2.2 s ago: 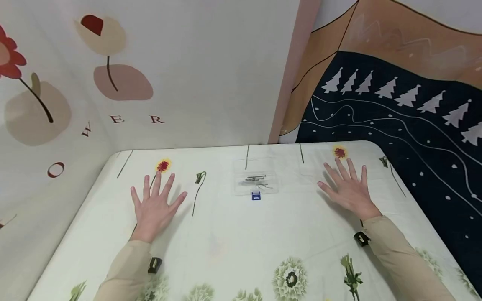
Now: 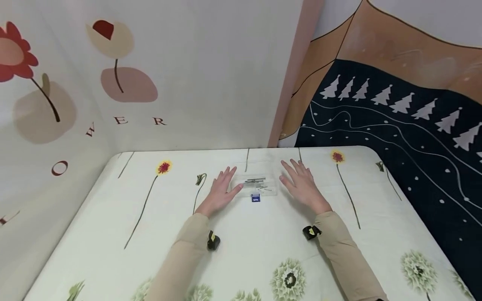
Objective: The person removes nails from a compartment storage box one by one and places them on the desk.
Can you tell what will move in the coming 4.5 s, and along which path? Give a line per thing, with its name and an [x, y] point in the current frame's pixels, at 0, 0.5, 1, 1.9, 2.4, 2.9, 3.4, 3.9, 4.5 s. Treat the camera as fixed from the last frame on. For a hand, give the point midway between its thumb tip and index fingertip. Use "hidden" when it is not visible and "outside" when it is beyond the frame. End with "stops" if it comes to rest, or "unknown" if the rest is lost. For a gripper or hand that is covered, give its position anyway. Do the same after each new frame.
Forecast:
long metal nail: hidden hidden hidden hidden hidden [257, 179] [257, 178] [263, 176] [278, 178]
right hand: [276, 169] [256, 177] [247, 176] [247, 182] [248, 181] [252, 177] [255, 176] [264, 175] [278, 177]

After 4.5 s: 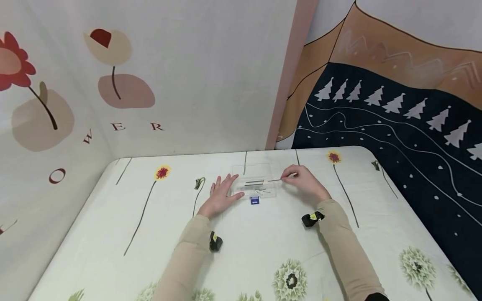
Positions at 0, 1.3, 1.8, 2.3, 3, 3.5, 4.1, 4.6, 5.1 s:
long metal nail: [276, 180] [301, 183] stops
right hand: [276, 179] [302, 182] [303, 181] [293, 179] [271, 177] [259, 178] [253, 186] stops

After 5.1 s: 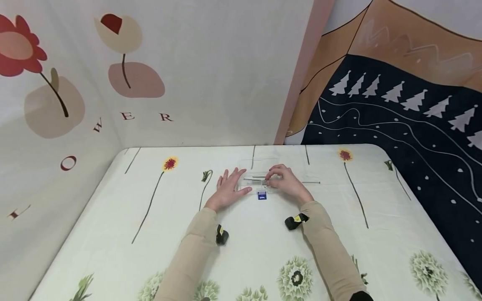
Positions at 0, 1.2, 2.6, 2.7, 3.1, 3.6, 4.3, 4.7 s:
long metal nail: [265, 181] [270, 177] [296, 175] [299, 176] [307, 178] [315, 180] [324, 183] [325, 185]
right hand: [260, 181] [268, 176] [297, 173] [299, 173] [307, 175] [316, 177] [327, 182] [325, 181]

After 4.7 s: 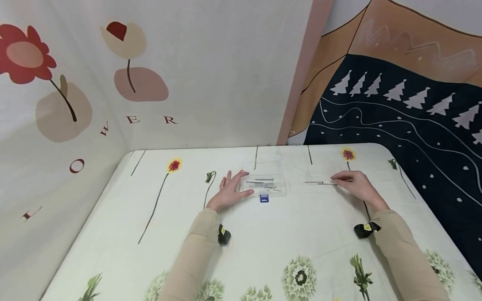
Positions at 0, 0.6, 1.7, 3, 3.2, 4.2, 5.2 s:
long metal nail: hidden hidden hidden hidden [269, 183] [275, 180] [285, 174]
right hand: [328, 180] [308, 181] [276, 179] [264, 186] [264, 185] [271, 176] [280, 169]

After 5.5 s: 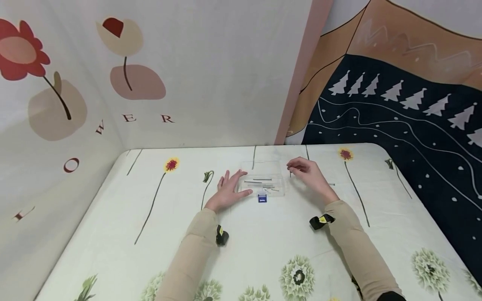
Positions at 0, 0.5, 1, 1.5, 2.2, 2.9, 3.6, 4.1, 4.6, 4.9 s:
long metal nail: [290, 173] [300, 176] [303, 176] [302, 178] [304, 185] stops
right hand: [283, 167] [293, 170] [299, 173] [297, 176] [291, 177] [272, 176] [262, 180] [261, 185] stops

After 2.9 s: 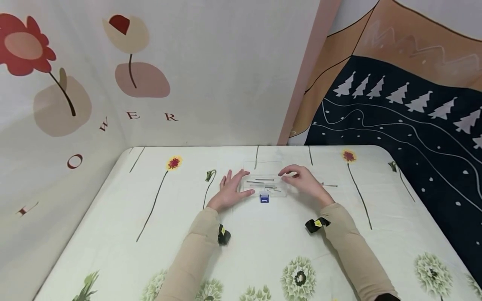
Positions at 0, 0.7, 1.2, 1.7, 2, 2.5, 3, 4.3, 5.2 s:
long metal nail: hidden hidden hidden hidden hidden [271, 182] [274, 181] [306, 183] [316, 183]
right hand: [275, 176] [264, 180] [263, 185] [263, 188] [263, 186] [264, 182] [272, 179] [302, 182] [316, 183]

